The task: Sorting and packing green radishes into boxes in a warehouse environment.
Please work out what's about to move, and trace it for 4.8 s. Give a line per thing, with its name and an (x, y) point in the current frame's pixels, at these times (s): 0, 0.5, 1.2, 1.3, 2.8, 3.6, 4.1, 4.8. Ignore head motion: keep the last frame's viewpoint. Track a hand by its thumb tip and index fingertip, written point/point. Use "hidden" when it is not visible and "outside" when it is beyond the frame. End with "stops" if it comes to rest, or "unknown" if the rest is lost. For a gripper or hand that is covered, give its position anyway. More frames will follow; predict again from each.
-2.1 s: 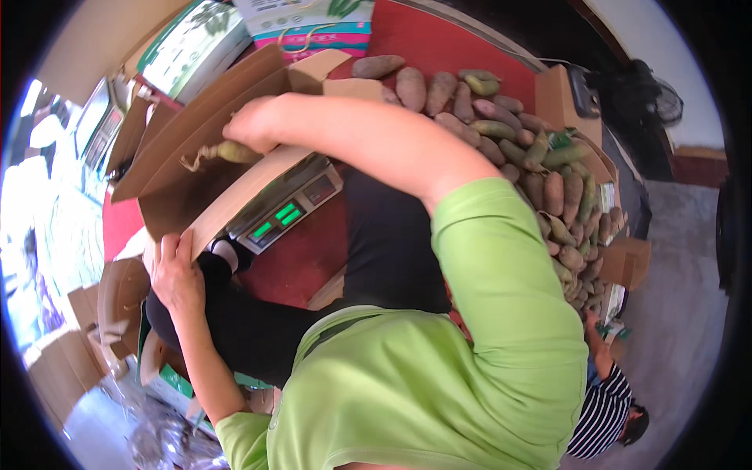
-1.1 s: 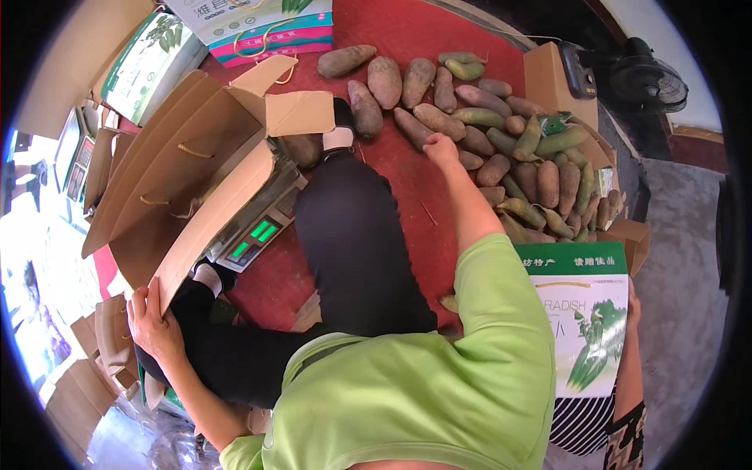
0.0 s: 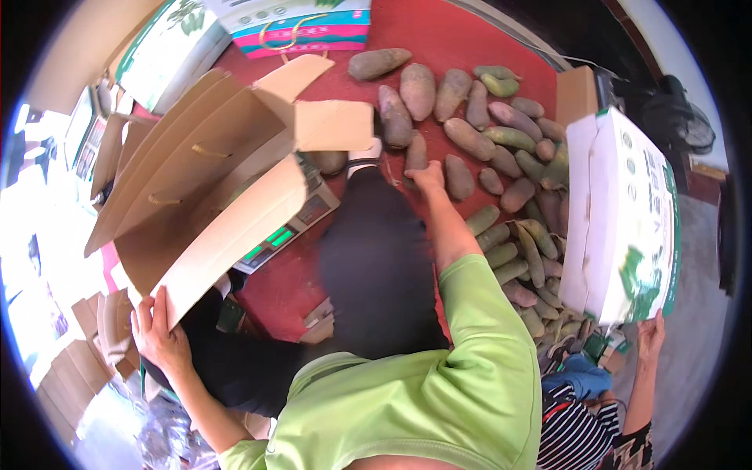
open cardboard radish gift box with rope handles: (211, 188) (210, 195) (189, 204) (191, 203) (209, 197) (193, 210) (187, 214) (204, 189)
tapered brownish radish: (416, 155) (427, 155) (191, 209) (201, 207) hidden hidden hidden hidden
thick brownish radish: (459, 176) (459, 176) hidden hidden hidden (200, 151) (217, 206) hidden
right hand: (406, 173)/(430, 164) (432, 181)/(441, 170) (239, 172)/(210, 143) (243, 172)/(219, 144) (433, 185)/(450, 170) (246, 158)/(228, 75) (214, 196)/(196, 166) (443, 221)/(444, 201)

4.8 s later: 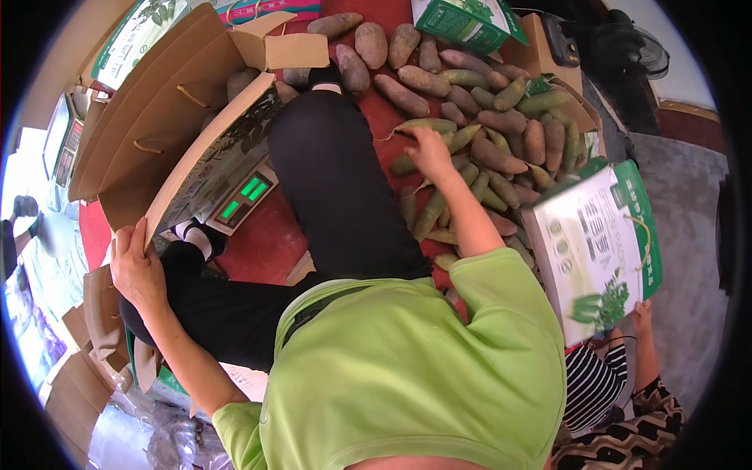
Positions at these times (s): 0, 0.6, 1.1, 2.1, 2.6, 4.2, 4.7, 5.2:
open cardboard radish gift box with rope handles: (182, 129) (176, 134) (179, 134) (161, 170) (183, 142) (169, 144) (165, 145) (157, 157)
thick green radish: hidden (430, 216) (379, 205) (141, 168) hidden hidden hidden hidden
long green radish: hidden hidden hidden hidden hidden hidden (427, 84) (206, 32)
left hand: (143, 247)/(141, 218) (143, 247)/(142, 221) (147, 245)/(144, 217) (155, 234)/(153, 226) (146, 239)/(146, 220) (148, 248)/(143, 226) (152, 232)/(149, 219) (154, 231)/(152, 225)
right hand: (407, 149)/(405, 131) (429, 200)/(453, 198) (425, 201)/(441, 197) (176, 152)/(142, 140) (282, 25)/(274, 4) (419, 186)/(424, 171) (409, 97)/(428, 58) (141, 103)/(103, 37)

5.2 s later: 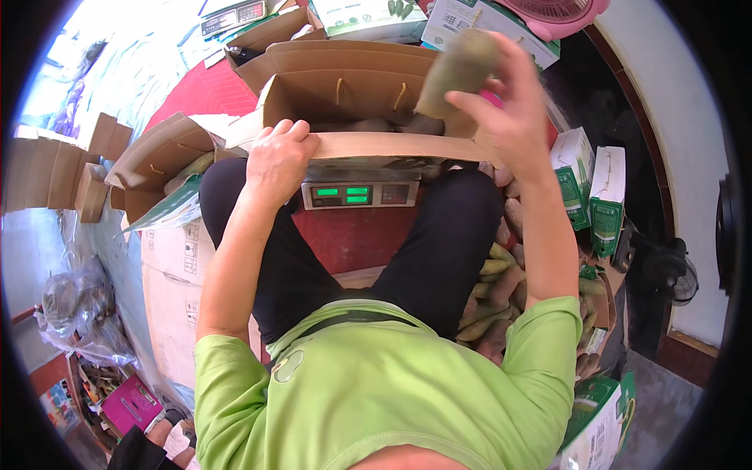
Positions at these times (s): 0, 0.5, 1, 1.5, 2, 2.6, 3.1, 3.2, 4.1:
open cardboard radish gift box with rope handles: (364, 112) (358, 119) (382, 119) (382, 114) (383, 111) (358, 118) (370, 119) (374, 118) (380, 122)
long green radish: (456, 74) (356, 120) stops
large rough muddy radish: hidden hidden hidden hidden hidden hidden (523, 223) (547, 195) (364, 121)
left hand: (304, 151)/(308, 146) (308, 152)/(310, 150) (294, 148)/(310, 135) (288, 145)/(306, 129) (289, 155)/(310, 135) (302, 152)/(311, 140) (301, 152)/(310, 140) (303, 151)/(313, 139) (299, 146)/(306, 141)
right hand: (456, 95)/(483, 36) (370, 90)/(369, 56) (517, 200)/(522, 189) (476, 287)/(482, 284) (449, 278)/(451, 282) (477, 275)/(479, 273) (511, 227)/(539, 221) (547, 202)/(579, 196) (457, 89)/(467, 70)

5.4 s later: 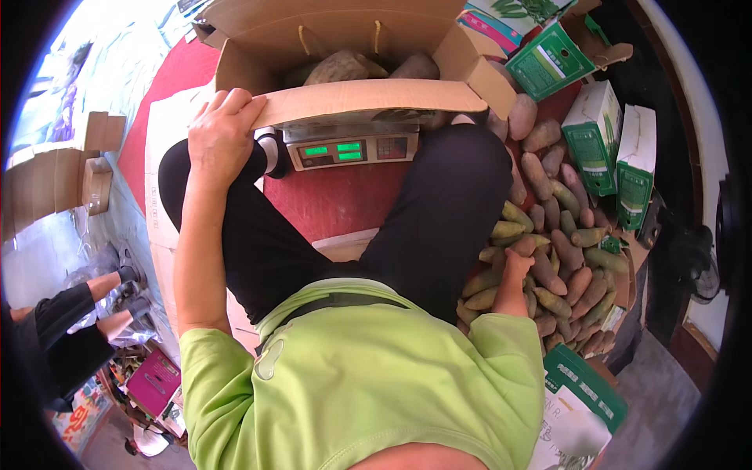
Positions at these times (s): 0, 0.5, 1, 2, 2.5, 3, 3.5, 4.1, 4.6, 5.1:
oblong brown radish: hidden (541, 184) (476, 9) (383, 19) (286, 55) (275, 79) stops
left hand: (247, 120)/(263, 96) (258, 118)/(265, 106) (263, 118)/(268, 110) (260, 117)/(268, 102) (263, 113)/(267, 99) (266, 110)/(261, 94) (271, 108)/(266, 87) (270, 111)/(258, 82) (205, 77)/(196, 59) (247, 72)/(227, 79)
right hand: (507, 250)/(532, 258) (521, 202)/(550, 192) (474, 47)/outside (402, 51)/outside (328, 14)/outside (493, 16)/(499, 2) (492, 27)/(500, 15) (477, 35)/(492, 30) (464, 46)/(487, 38) (468, 62)/(481, 63)

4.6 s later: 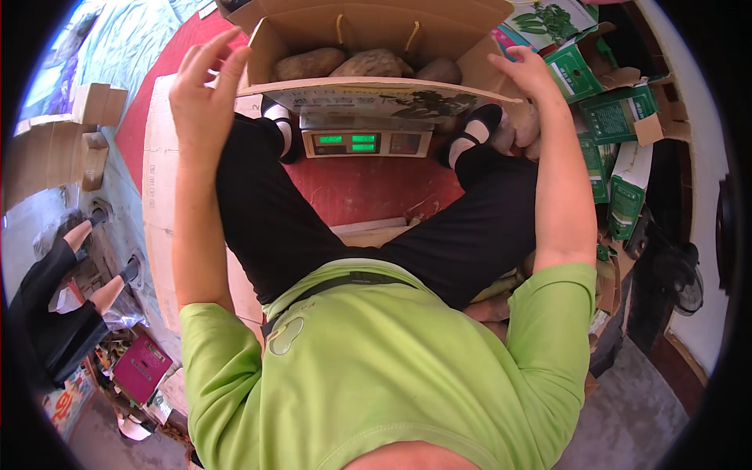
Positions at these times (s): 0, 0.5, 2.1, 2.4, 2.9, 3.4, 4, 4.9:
open cardboard radish gift box with rope handles: (376, 61) (381, 66) (148, 225) (183, 254) (179, 256) (180, 249) stops
left hand: (249, 51)/(239, 30) (275, 53)/(250, 58) (146, 269)/(146, 275) (182, 291)/(183, 296) (174, 293)/(174, 293) (123, 279)/(122, 277) (202, 148)/(201, 136) (282, 85)/(284, 76)
right hand: (489, 56)/(508, 51) (489, 71)/(499, 73) (215, 146)/(219, 141) (239, 194)/(243, 188) (229, 96)/(237, 91) (507, 84)/(508, 85) (460, 256)/(457, 262) (555, 130)/(555, 127)

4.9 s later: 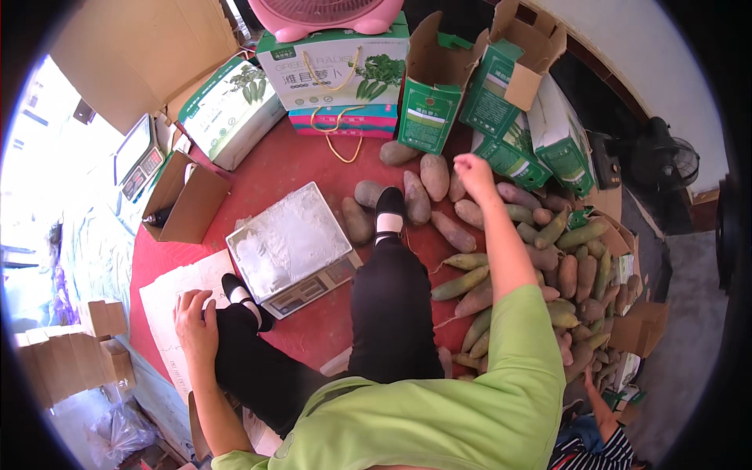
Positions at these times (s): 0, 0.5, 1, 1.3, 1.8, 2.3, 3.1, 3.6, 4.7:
white and green radish gift box: (233, 112) (233, 112) (233, 112) (233, 112) (230, 107) (238, 107) (244, 114) (212, 95) (114, 357)
left hand: (213, 301)/(211, 294) (216, 298)/(213, 292) (212, 273)/(207, 259) (196, 239)/(181, 219) (204, 238)/(182, 216) (189, 218)/(169, 198) (214, 140)/(210, 128) (215, 119)/(210, 116) (174, 421)/(164, 419)
right hand: (459, 166)/(458, 162) (472, 74)/(471, 67) (374, 161)/(370, 154) (304, 152)/(298, 147) (235, 151)/(224, 148) (252, 159)/(241, 153) (276, 178)/(274, 163) (245, 150)/(263, 138) (162, 183)/(163, 168)

